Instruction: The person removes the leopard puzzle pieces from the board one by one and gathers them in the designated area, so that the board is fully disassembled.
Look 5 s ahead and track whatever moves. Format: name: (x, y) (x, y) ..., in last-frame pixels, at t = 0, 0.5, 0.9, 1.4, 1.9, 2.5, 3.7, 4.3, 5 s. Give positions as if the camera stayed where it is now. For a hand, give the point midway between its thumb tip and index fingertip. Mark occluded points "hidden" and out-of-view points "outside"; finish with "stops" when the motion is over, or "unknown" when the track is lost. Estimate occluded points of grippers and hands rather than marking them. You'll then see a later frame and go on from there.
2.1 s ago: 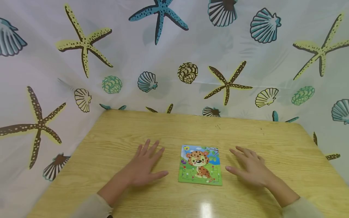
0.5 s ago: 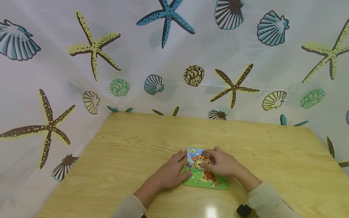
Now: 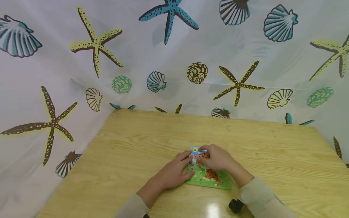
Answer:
puzzle piece with yellow bee and leopard ear: (197, 153) (197, 154) (197, 153) (197, 153) (207, 148) (222, 146) (236, 151) (236, 153) (236, 156)
right hand: (186, 151) (186, 151) (185, 149) (189, 146) (198, 139) (210, 137) (220, 144) (221, 146) (213, 142)

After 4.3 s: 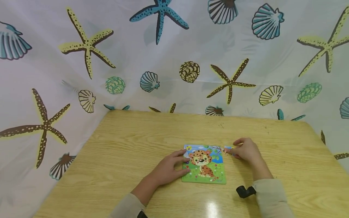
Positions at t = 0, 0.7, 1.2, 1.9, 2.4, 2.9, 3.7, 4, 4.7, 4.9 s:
puzzle piece with spotted leopard forehead: (203, 153) (203, 153) (203, 153) (203, 153) (201, 151) (201, 150) (202, 152) (203, 151) (214, 148) (217, 147)
right hand: (215, 144) (208, 140) (194, 144) (183, 147) (183, 148) (185, 146) (193, 144) (195, 143) (204, 141) (207, 141)

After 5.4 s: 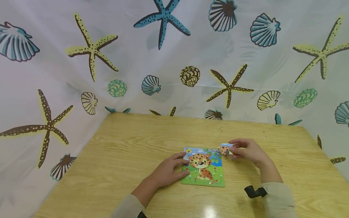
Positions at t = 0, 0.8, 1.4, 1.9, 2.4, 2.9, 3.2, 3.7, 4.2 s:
puzzle piece with spotted leopard forehead: (226, 149) (240, 150) (242, 154) (243, 154) stops
right hand: (215, 142) (227, 144) (229, 147) (229, 148) (229, 148) (225, 144) (221, 143) (209, 145) (202, 148)

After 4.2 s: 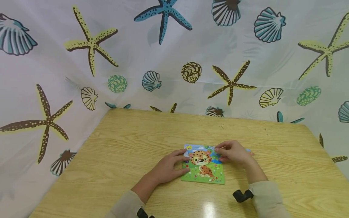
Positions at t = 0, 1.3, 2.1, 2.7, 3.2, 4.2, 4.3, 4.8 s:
puzzle piece with blue sky and green leaves: (214, 154) (214, 152) (216, 151) (221, 151) (231, 149) (247, 148) (248, 148) (254, 148)
right hand: (202, 145) (197, 152) (204, 144) (211, 142) (218, 141) (233, 139) (234, 140) (240, 140)

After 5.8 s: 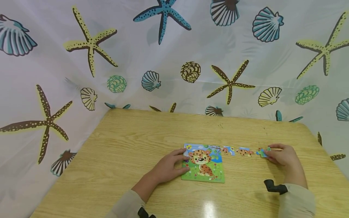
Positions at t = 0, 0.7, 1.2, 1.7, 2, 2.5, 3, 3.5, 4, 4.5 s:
right hand: (248, 145) (242, 141) (229, 135) (219, 136) (212, 137) (199, 141) (189, 147) (184, 152) (185, 152) (187, 150)

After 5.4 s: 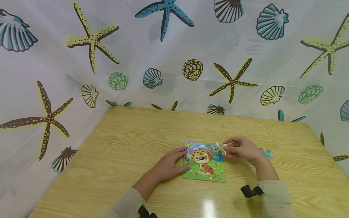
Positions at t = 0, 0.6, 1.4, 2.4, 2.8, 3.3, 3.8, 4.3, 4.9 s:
puzzle piece with flowers and leopard cheek: (220, 150) (231, 154) (231, 159) (229, 164) stops
right hand: (210, 142) (218, 146) (219, 153) (209, 146) (199, 146) (189, 151) (188, 153) (189, 151) (191, 149)

